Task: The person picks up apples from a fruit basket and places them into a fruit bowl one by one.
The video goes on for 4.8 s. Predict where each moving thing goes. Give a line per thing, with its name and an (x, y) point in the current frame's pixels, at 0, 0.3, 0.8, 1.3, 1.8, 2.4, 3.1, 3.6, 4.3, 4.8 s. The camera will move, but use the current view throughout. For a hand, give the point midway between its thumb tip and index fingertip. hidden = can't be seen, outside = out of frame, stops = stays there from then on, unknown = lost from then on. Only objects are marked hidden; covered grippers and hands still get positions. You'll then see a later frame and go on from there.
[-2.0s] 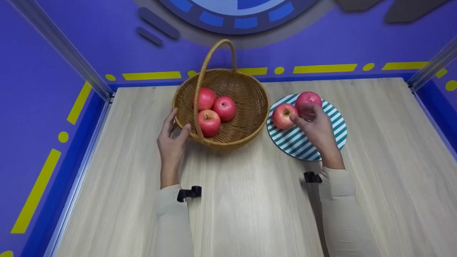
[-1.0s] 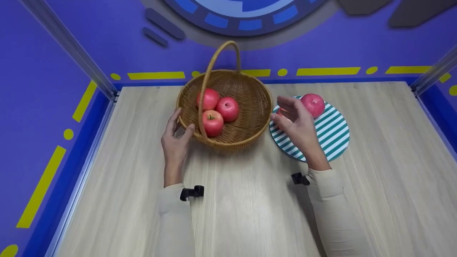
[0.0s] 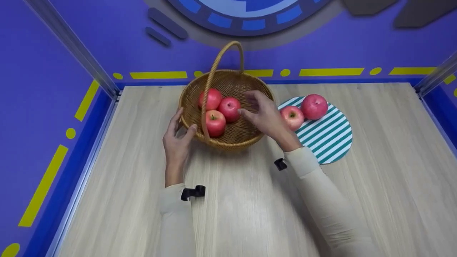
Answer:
red apple: (230, 109) (230, 109) (230, 109) (230, 109) (230, 109) (236, 113) (240, 117) (238, 113) (241, 109) (258, 107)
right hand: (244, 106) (245, 109) (245, 113) (246, 120) (247, 121) (237, 118) (244, 121) (243, 115) (248, 112) (264, 110)

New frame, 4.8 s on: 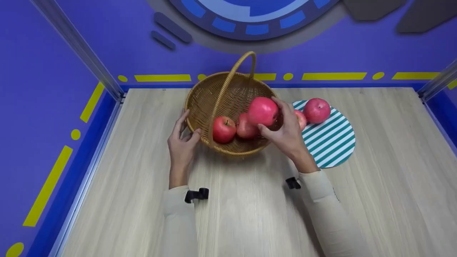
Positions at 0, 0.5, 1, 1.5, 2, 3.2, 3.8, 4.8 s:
red apple: (263, 111) (276, 110) (294, 106) (318, 107) (332, 108) (348, 117) (346, 121) (343, 124)
right hand: (268, 114) (281, 114) (300, 110) (320, 109) (333, 113) (351, 122) (349, 126) (346, 125)

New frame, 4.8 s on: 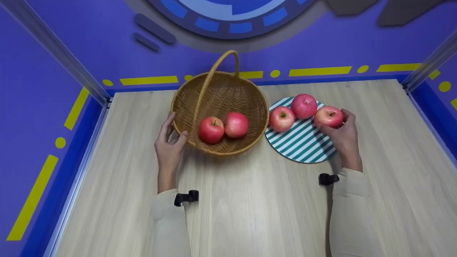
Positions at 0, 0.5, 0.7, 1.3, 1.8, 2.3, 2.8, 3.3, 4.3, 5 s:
right hand: (334, 120) (342, 111) (342, 108) (317, 105) (296, 108) (270, 110) (252, 111) (236, 118) (232, 126) (234, 126)

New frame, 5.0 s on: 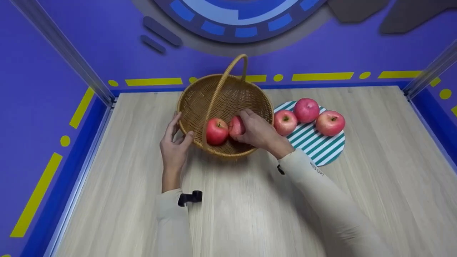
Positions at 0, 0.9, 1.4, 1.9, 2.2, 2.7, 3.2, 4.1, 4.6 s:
red apple: (239, 127) (242, 121) (250, 117) (259, 117) (268, 116) (285, 116) (299, 119) (310, 126) (311, 129)
right hand: (237, 129) (242, 122) (254, 118) (265, 118) (274, 118) (292, 119) (306, 123) (316, 129) (316, 129)

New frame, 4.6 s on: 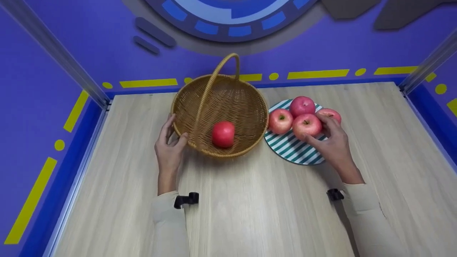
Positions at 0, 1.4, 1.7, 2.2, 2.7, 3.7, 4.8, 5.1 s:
right hand: (312, 128) (307, 135) (308, 135) (309, 134) (310, 131) (278, 122) (241, 129) (236, 130)

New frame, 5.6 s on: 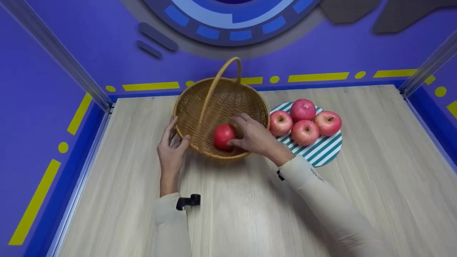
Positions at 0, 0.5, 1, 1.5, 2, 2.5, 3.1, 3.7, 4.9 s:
red apple: (225, 137) (225, 137) (226, 136) (226, 136) (228, 135) (226, 138) (224, 132) (229, 124) (268, 123)
right hand: (231, 133) (228, 134) (228, 137) (229, 136) (230, 135) (227, 138) (225, 133) (232, 125) (270, 125)

